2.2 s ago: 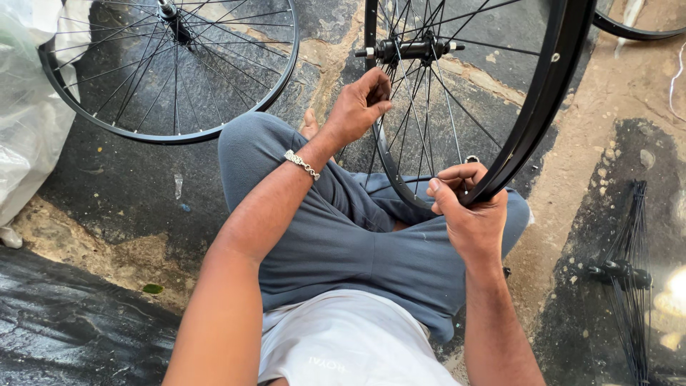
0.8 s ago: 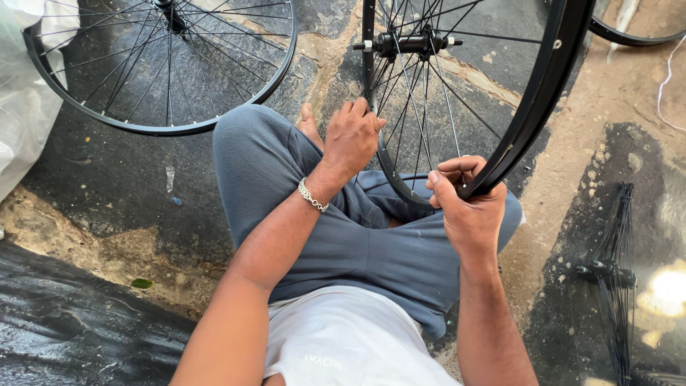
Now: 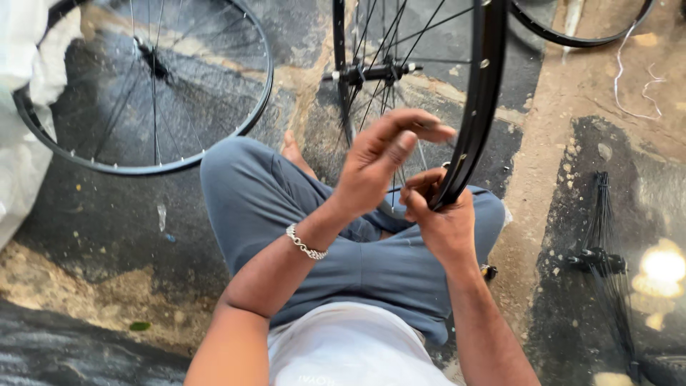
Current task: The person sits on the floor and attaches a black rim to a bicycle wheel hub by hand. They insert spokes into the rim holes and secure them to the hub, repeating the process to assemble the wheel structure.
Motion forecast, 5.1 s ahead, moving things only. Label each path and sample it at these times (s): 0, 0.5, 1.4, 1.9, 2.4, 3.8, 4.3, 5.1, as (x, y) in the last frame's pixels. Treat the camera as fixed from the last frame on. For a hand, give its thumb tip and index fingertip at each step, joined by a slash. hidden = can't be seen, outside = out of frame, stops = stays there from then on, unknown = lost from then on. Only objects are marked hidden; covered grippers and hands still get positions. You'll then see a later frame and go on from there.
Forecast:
black spoked bicycle wheel: (407, 75) (359, 71) (319, 90) (326, 90) (370, 83) (418, 75) (404, 79) (397, 76)
small plastic bag of spoke nipples: (507, 217) (507, 217) (471, 213) (491, 198) (505, 191) (505, 191) (505, 191) hidden
small silver spoke nipple: hidden hidden hidden hidden hidden (536, 214) (541, 166) (455, 147)
left hand: (406, 139)/(424, 129) (325, 150)/(349, 141) (246, 163)/(234, 145) (249, 186)/(229, 165) (279, 167)/(287, 147) (427, 132)/(438, 145) (440, 133)/(450, 146) (448, 139)/(456, 146)
right hand: (408, 191)/(409, 185) (337, 225)/(346, 204) (461, 209)/(469, 204) (485, 192)/(491, 195) (458, 216)/(471, 210) (539, 208)/(539, 203) (552, 175)/(546, 168) (458, 158)/(470, 141)

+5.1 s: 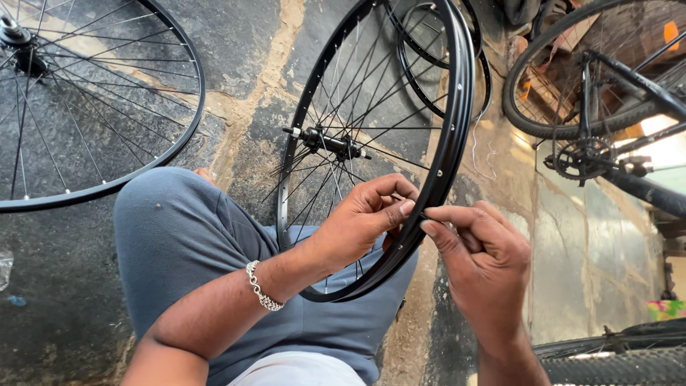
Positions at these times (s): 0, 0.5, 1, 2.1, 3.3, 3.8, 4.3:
black spoked bicycle wheel: (370, 145) (376, 145) (375, 152) (367, 142) (397, 140) (398, 134) (397, 134)
left hand: (413, 205)/(417, 210) (416, 204)/(419, 211) (394, 207)/(402, 209) (346, 189)/(357, 180) (411, 173)/(422, 189) (414, 163)/(419, 183) (411, 167)/(419, 166)
right hand: (425, 223)/(435, 211) (428, 221)/(437, 209) (407, 218)/(417, 209) (375, 197)/(388, 194) (421, 200)/(431, 191) (424, 190)/(433, 180) (425, 180)/(441, 169)

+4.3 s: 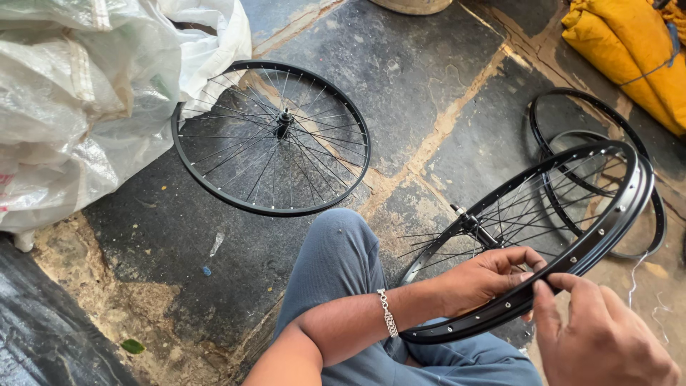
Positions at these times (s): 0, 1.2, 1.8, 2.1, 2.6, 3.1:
left hand: (529, 274)/(539, 276) (529, 273)/(539, 286) (512, 275)/(526, 282) (491, 270)/(502, 284) (494, 272)/(505, 271) (561, 261)/(569, 268)
right hand: (543, 289)/(564, 285) (538, 297)/(560, 295) (513, 308)/(542, 313) (427, 362)/(443, 361) (386, 338)/(414, 339) (446, 351)/(467, 355)

